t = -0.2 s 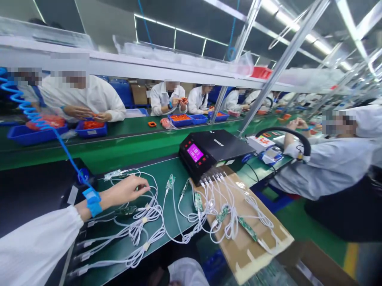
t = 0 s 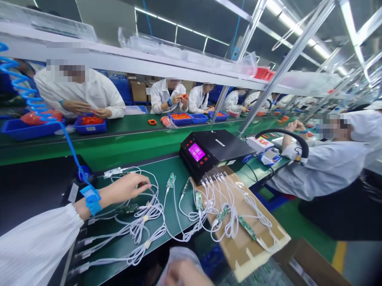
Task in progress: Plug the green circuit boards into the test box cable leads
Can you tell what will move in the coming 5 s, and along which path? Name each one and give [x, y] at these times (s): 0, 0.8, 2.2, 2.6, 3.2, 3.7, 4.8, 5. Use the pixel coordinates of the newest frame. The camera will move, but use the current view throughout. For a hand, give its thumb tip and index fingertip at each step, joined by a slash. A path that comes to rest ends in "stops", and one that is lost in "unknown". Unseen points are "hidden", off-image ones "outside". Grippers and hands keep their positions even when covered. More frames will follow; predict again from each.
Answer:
green circuit board: [171, 181] [180, 178] [158, 149] [173, 172] [181, 170] [186, 169] hidden hidden
white cable lead: [165, 218] [165, 217] [180, 224] [175, 221] stops
left hand: [151, 186]/[148, 192] [155, 180]/[151, 188] [153, 144]/[165, 150] [176, 157]/[180, 168] [188, 170]/[187, 178] [186, 161]/[189, 169] [197, 169]/[195, 180] [201, 170]/[195, 179]
right hand: [168, 239]/[171, 249] [186, 176]/[184, 179] [179, 190]/[174, 200] [177, 183]/[180, 185] [195, 182]/[192, 183] [195, 186]/[191, 191] [199, 191]/[197, 191] [200, 193]/[198, 191]

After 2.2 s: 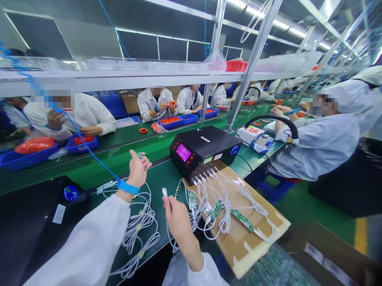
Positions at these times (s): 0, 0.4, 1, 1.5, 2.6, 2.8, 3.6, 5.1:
green circuit board: [140, 156] [160, 176] [168, 173] [174, 171] hidden hidden [191, 184] [191, 186]
green circuit board: [192, 199] [192, 199] hidden hidden hidden hidden [196, 184] [197, 185]
left hand: [135, 153]/[147, 156] [159, 161]/[166, 171] [175, 171]/[176, 179] [172, 163]/[178, 170] [184, 169]/[185, 180] [188, 169]/[185, 179] [198, 177]/[198, 187] [197, 178]/[198, 184]
right hand: [166, 193]/[164, 203] [168, 186]/[172, 187] [185, 182]/[183, 183] [183, 186]/[181, 191] [190, 191]/[190, 190] [191, 192]/[190, 191] [198, 187]/[194, 193] [199, 189]/[195, 194]

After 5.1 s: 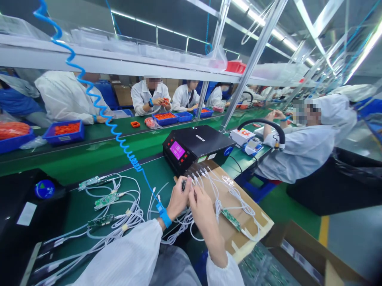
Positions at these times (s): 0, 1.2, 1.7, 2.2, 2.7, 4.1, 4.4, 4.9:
green circuit board: [183, 185] [169, 174] [164, 178] [172, 168] [201, 193] [188, 184] [189, 190] [184, 191]
green circuit board: [204, 211] [204, 211] [204, 211] [202, 214] [209, 208] [196, 190] hidden hidden
white cable lead: hidden hidden hidden [199, 234] [204, 226] [203, 208] [201, 210] [200, 208]
left hand: [191, 178]/[191, 184] [165, 163]/[173, 173] [161, 162]/[167, 170] [179, 161]/[179, 168] [213, 187]/[212, 196] [190, 170]/[195, 180] [178, 168]/[185, 179] [179, 173]/[185, 182]
right hand: [192, 189]/[187, 194] [177, 200]/[175, 204] [172, 209]/[173, 198] [209, 206]/[209, 210] [224, 209]/[223, 207] [198, 216]/[197, 224] [196, 219]/[197, 231] [189, 258]/[193, 210]

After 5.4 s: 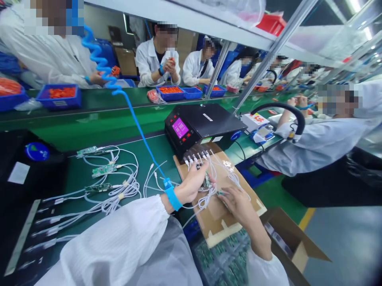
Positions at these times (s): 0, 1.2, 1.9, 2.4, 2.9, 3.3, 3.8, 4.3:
green circuit board: [206, 180] [229, 179] [223, 170] [226, 171] [209, 161] [215, 189] [228, 202] [237, 256]
green circuit board: [223, 195] [233, 181] hidden hidden hidden hidden hidden hidden
white cable lead: [236, 182] [227, 205] [224, 198] [232, 186] [228, 184] [240, 192] stops
left hand: [207, 163]/[206, 167] [237, 175]/[233, 178] [229, 168]/[227, 173] [232, 167]/[232, 169] [209, 151]/[214, 156] [217, 171]/[217, 177] [237, 207]/[234, 195] [241, 266]/[236, 232]
right hand: [220, 194]/[221, 191] [237, 178]/[230, 180] [243, 183]/[231, 185] [223, 199]/[219, 195] [230, 196]/[227, 192] [214, 214]/[216, 196] [232, 214]/[218, 197] [239, 271]/[223, 248]

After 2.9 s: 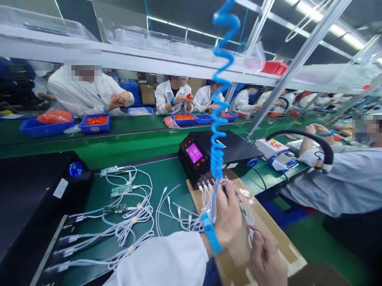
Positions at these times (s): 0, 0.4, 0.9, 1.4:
green circuit board: [225, 189] [234, 223] [251, 242] outside
white cable lead: [248, 218] [265, 231] stops
left hand: [225, 178]/[230, 184] [235, 202]/[236, 209] [263, 251]/[257, 234] outside
right hand: [252, 234]/[248, 229] [234, 257]/[235, 232] [257, 260]/[238, 234] outside

